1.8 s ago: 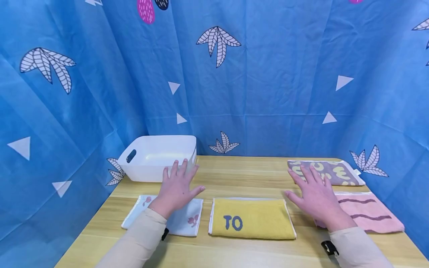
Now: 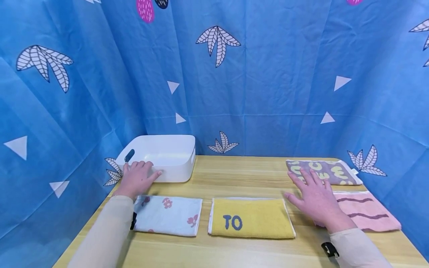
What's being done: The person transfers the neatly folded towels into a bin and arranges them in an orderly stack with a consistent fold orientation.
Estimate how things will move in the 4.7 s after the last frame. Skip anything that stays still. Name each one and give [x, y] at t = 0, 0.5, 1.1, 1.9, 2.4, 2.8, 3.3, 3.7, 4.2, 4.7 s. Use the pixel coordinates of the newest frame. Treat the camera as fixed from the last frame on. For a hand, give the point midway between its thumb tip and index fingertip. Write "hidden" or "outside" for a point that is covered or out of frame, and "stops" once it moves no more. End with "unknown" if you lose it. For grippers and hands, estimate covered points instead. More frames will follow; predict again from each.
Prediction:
white plastic bin: [158, 157] [158, 157] [165, 157] [179, 159] [192, 160] [202, 160] [219, 161] [233, 162] [242, 161] [245, 161]
left hand: [153, 169] [153, 170] [161, 170] [175, 171] [189, 172] [200, 174] [217, 175] [231, 175] [242, 174] [245, 174]

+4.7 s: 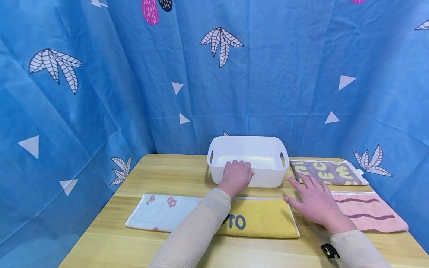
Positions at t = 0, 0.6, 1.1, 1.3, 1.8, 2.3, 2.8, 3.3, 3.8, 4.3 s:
yellow towel with TO lettering: [255, 218] [255, 218] [255, 218] [255, 218] [255, 218] [255, 218] [255, 219] [254, 219] [253, 210] [253, 201]
left hand: [248, 173] [245, 170] [219, 187] [215, 196] [216, 214] [216, 218] [217, 220] [215, 218] [214, 207] [215, 195]
right hand: [284, 187] [284, 187] [280, 198] [282, 203] [286, 215] [284, 216] [284, 217] [283, 216] [284, 207] [282, 193]

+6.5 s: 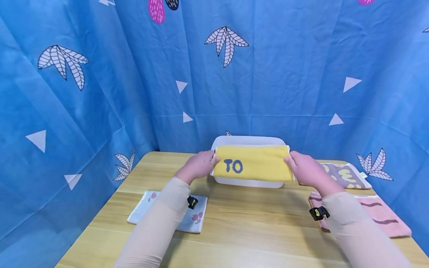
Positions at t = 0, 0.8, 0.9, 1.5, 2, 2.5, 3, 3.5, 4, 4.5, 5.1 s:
yellow towel with TO lettering: [253, 163] [252, 153] [251, 152] [251, 151] [250, 151] [250, 151] [249, 164] stops
left hand: [215, 161] [217, 150] [216, 149] [218, 149] [218, 150] [219, 151] [218, 152] [217, 152] [218, 153] [218, 155] [211, 164]
right hand: [285, 161] [283, 152] [281, 151] [279, 150] [276, 149] [276, 150] [277, 151] [284, 150] stops

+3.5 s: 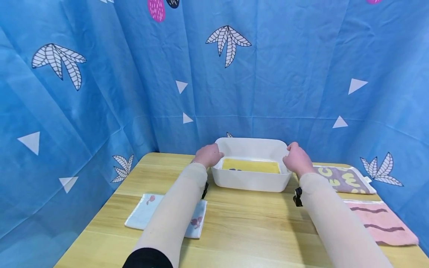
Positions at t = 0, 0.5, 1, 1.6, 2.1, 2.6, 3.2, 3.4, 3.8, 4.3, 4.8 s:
light blue floral towel: [145, 212] [145, 212] [145, 212] [145, 212] [145, 212] [167, 216] [167, 216] [170, 217] [184, 216] [209, 218] [239, 221]
left hand: [218, 155] [218, 156] [218, 157] [211, 167] [196, 193] [187, 213] [185, 217] [189, 217] [202, 217] [228, 220] [260, 223]

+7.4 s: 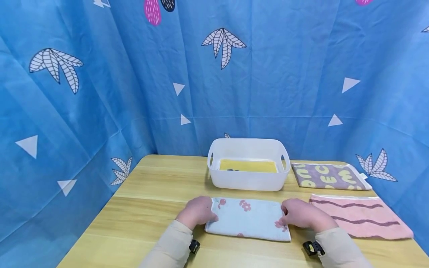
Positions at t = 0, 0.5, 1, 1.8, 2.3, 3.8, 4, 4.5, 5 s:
light blue floral towel: [247, 219] [247, 218] [248, 213] [249, 192] [248, 183] [249, 153] [249, 153] [249, 165] [249, 165]
left hand: [210, 218] [210, 218] [212, 212] [209, 188] [208, 179] [216, 149] [216, 150] [214, 154] [210, 150]
right hand: [280, 222] [281, 220] [281, 213] [284, 195] [283, 186] [277, 155] [275, 157] [278, 154] [278, 151]

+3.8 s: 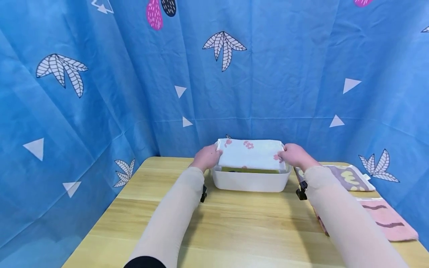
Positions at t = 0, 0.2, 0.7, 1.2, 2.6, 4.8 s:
light blue floral towel: [250, 154] [250, 155] [250, 166] stops
left hand: [218, 151] [218, 151] [216, 155] [211, 152] [207, 159] [209, 159]
right hand: [279, 156] [277, 158] [279, 155] [280, 152] [311, 173] unknown

